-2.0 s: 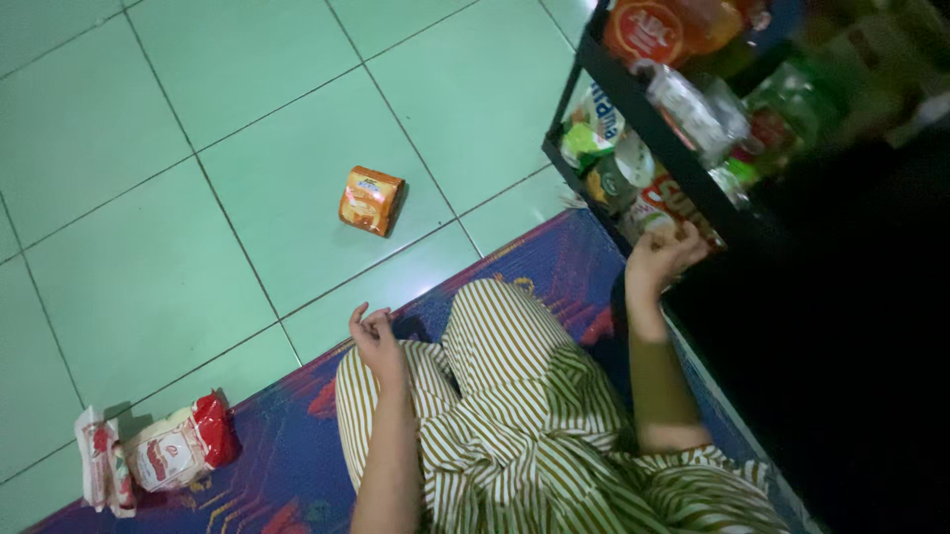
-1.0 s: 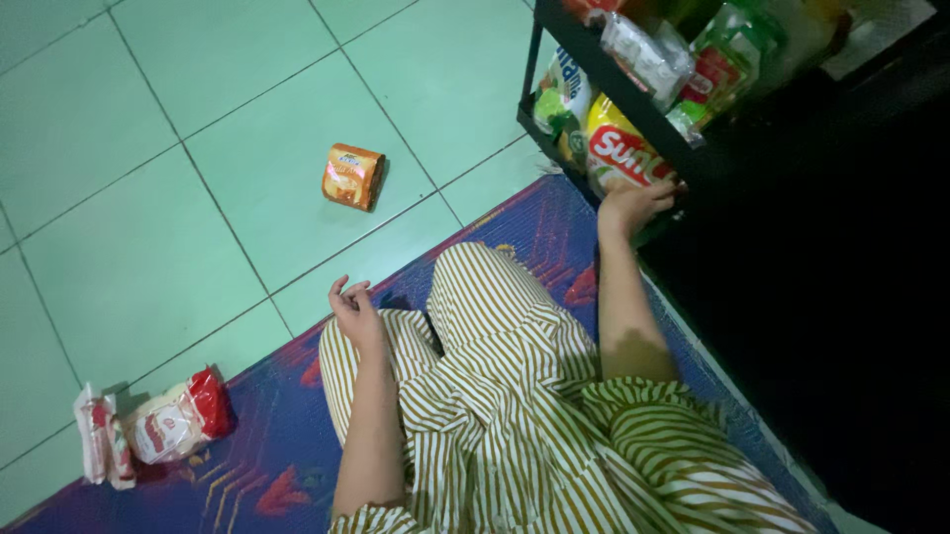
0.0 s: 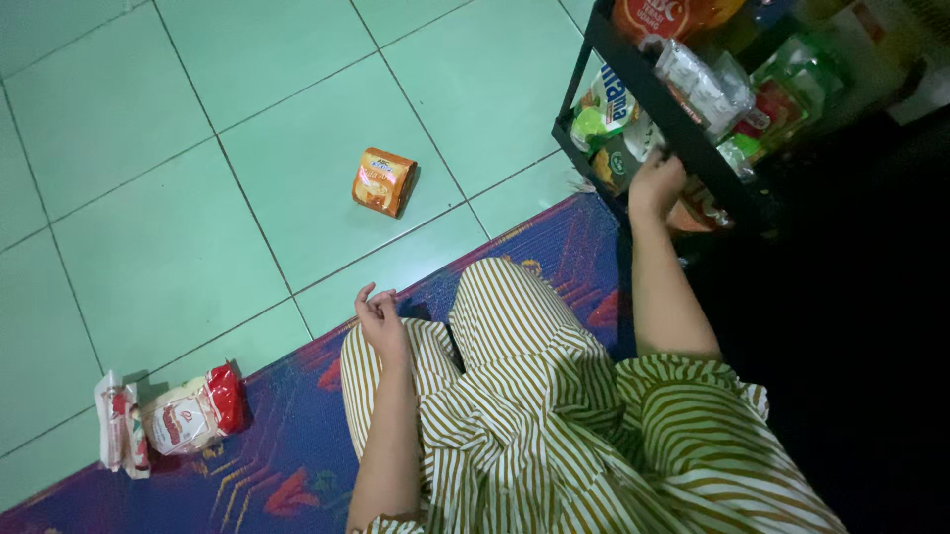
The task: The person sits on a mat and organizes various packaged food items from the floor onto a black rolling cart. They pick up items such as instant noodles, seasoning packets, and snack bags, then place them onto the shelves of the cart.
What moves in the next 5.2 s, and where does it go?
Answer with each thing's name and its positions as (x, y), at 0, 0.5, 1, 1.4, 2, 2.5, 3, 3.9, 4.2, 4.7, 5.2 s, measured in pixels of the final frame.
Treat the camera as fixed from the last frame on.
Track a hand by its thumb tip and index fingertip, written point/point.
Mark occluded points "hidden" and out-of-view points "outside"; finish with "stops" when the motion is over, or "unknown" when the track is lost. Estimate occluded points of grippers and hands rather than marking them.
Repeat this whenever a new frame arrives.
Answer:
white bag with red end: (196, 411) (196, 411) (196, 411) (196, 411) (200, 407) (305, 313) (325, 273) (294, 260) (286, 275) stops
white packets with pink print: (120, 424) (120, 424) (120, 424) (83, 416) (91, 421) (206, 299) (230, 264) (219, 272) stops
left hand: (384, 295)/(373, 285) (384, 291)/(368, 283) (200, 391)/(165, 421) (149, 416)/(68, 447) (198, 441)/(122, 432) (297, 330)/(243, 306) (347, 295)/(297, 275) (365, 300)/(318, 282) (374, 304)/(329, 289) (274, 334)/(289, 309) (280, 441)/(266, 441)
right hand: (652, 147)/(657, 157) (616, 178)/(646, 169) (398, 282)/(392, 255) (404, 287)/(401, 260) (399, 290)/(391, 264) (392, 287)/(386, 262) (396, 287)/(389, 266) (397, 286)/(394, 264) (397, 285)/(395, 265) (319, 341)/(300, 323) (258, 403)/(249, 422)

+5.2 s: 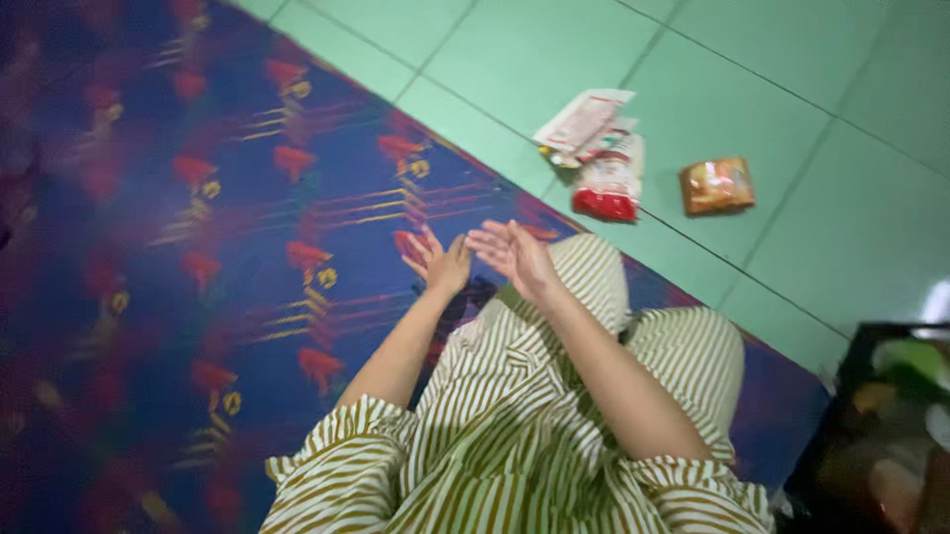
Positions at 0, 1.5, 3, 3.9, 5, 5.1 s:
strip of orange sachets: (717, 185) (717, 185) (700, 197) (809, 111) (654, 213) (648, 212)
left hand: (469, 249)/(459, 236) (497, 250)/(466, 213) (491, 275)/(430, 246) (542, 214)/(523, 190) (636, 187)/(637, 180) (632, 191)/(627, 180)
right hand: (510, 222)/(486, 222) (663, 212)/(643, 204) (715, 209)/(715, 213) (881, 91)/(880, 92) (767, 289)/(763, 280) (774, 343)/(768, 336)

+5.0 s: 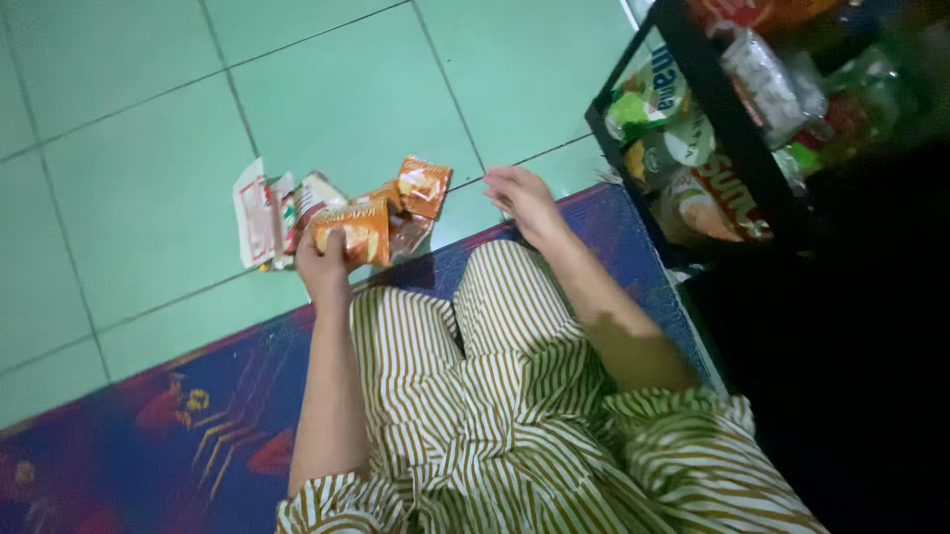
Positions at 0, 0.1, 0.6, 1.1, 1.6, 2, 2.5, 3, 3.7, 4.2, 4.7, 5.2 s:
strip of orange sachets: (378, 220) (378, 219) (341, 181) (348, 177) (294, 182) (280, 231) stops
white bag with red end: (318, 202) (318, 202) (318, 202) (338, 229) (294, 211) (242, 234) outside stops
white packets with pink print: (263, 215) (263, 215) (263, 215) (263, 215) (210, 202) (151, 160) (212, 124) stops
left hand: (337, 228)/(333, 220) (343, 229)/(331, 224) (286, 198)/(238, 167) (362, 256)/(334, 211) (327, 234)/(276, 208) (317, 243)/(240, 219) (518, 21)/outside (608, 23)/outside (684, 167)/(683, 119) (839, 293)/(892, 261) (819, 286)/(879, 289) (863, 320)/outside
right hand: (495, 181)/(489, 176) (545, 200)/(538, 197) (498, 208)/(494, 204) (417, 219)/(407, 155) (359, 205)/(313, 159) (335, 155)/(332, 121) (541, 15)/outside (605, 31)/(633, 2) (679, 183)/(702, 167) (810, 293)/(836, 296) (845, 297)/(877, 307) (901, 402)/outside

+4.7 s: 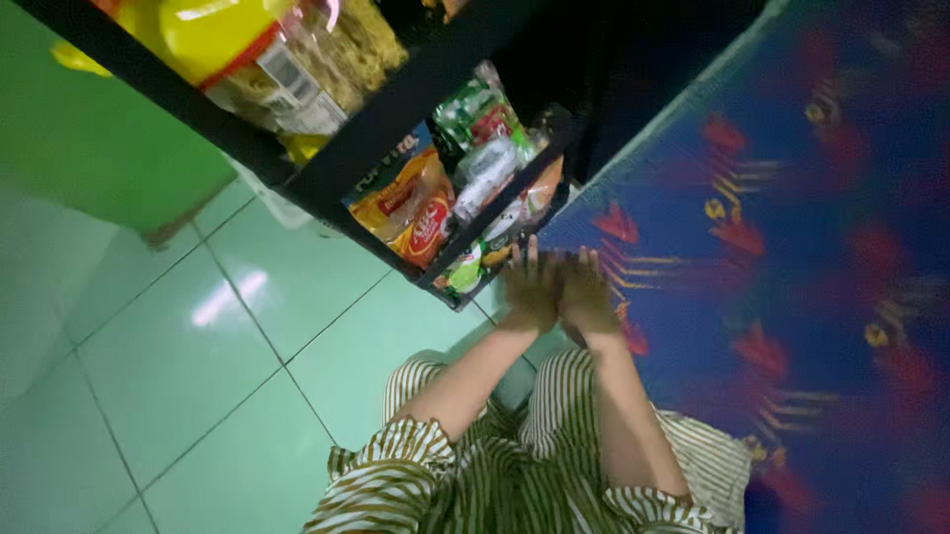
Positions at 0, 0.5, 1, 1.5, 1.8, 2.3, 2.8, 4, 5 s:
green and white Mama soap pouch: (466, 270) (466, 270) (466, 270) (466, 270) (466, 270) (466, 270) (503, 265) (496, 255) (498, 271)
left hand: (556, 296)/(550, 254) (586, 282)/(584, 226) (594, 271)/(601, 210) (569, 269)/(565, 206) (557, 267)/(548, 205) (528, 287)/(509, 242) (462, 255)/(461, 246) (443, 240)/(442, 236) (443, 286)/(426, 277)
right hand: (561, 277)/(564, 251) (653, 272)/(682, 238) (697, 396)/(699, 398) (756, 416)/(816, 425) unknown

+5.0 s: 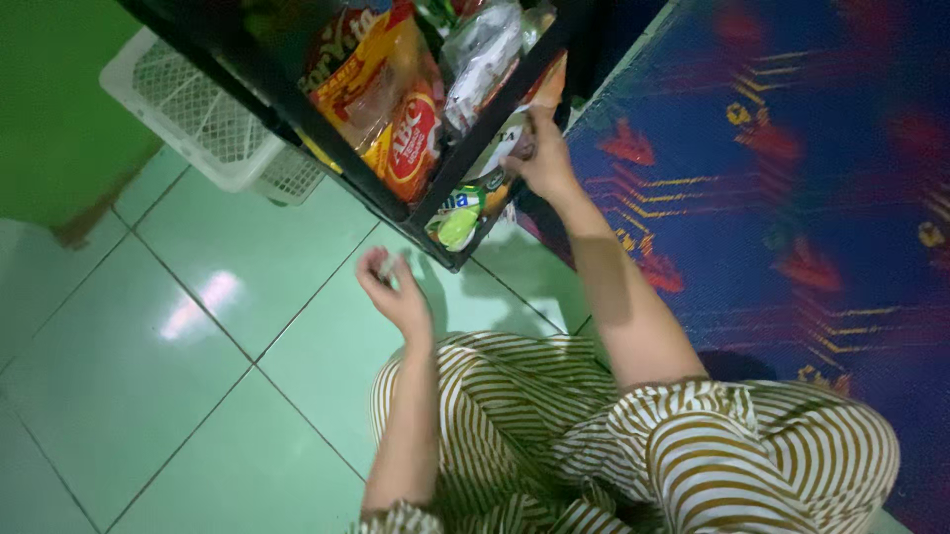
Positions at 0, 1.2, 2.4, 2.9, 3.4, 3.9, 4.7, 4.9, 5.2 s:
yellow and red Sunco cooking oil pouch: (546, 89) (518, 109) (492, 140) (498, 135) (515, 144) (515, 122) (525, 123) stops
left hand: (400, 257)/(377, 251) (443, 297)/(421, 286) (469, 296)/(399, 280) stops
right hand: (504, 159)/(526, 111) (523, 134)/(530, 126) (495, 153)/(497, 155) (507, 132)/(520, 107) (542, 111)/(554, 102) (534, 90)/(528, 105) (531, 137)/(534, 104) (537, 129)/(534, 117) (536, 123)/(532, 113)

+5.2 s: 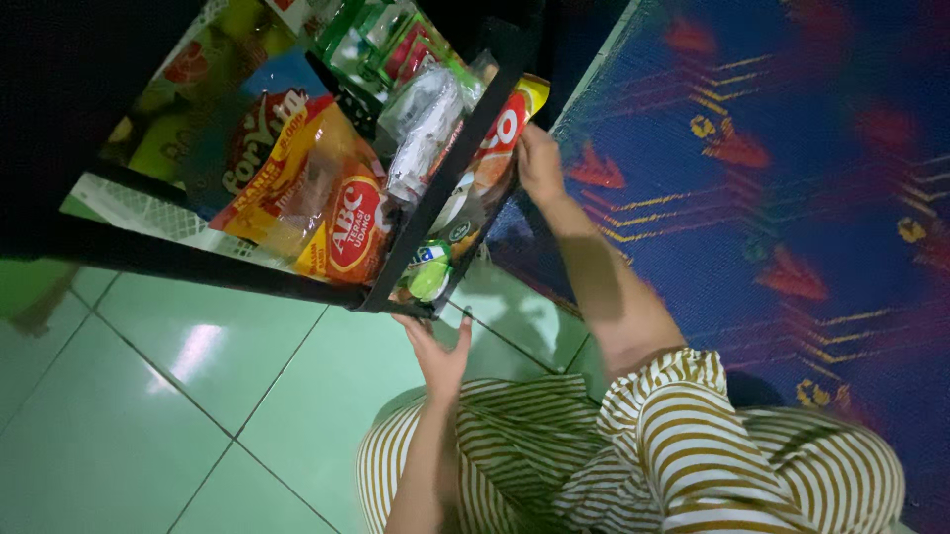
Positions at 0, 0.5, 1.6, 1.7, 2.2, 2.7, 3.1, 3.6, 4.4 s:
yellow and red Sunco cooking oil pouch: (503, 133) (505, 139) (499, 139) (495, 136) (492, 137) (449, 169) (468, 195) (460, 196) (472, 190)
left hand: (468, 318)/(391, 307) (473, 335)/(401, 325) (528, 187)/(480, 159) (527, 191)/(480, 160) (521, 193)/(475, 156) (521, 126)/(534, 77) (494, 110)/(488, 107) (495, 103)/(492, 100) (493, 97)/(486, 94)
right hand: (517, 137)/(512, 129) (513, 142)/(518, 101) (495, 147)/(510, 108) (488, 159)/(499, 114) (502, 165)/(498, 156) (499, 170)/(495, 147) (499, 183)/(489, 174) (487, 191)/(487, 191) (485, 183)/(483, 134)

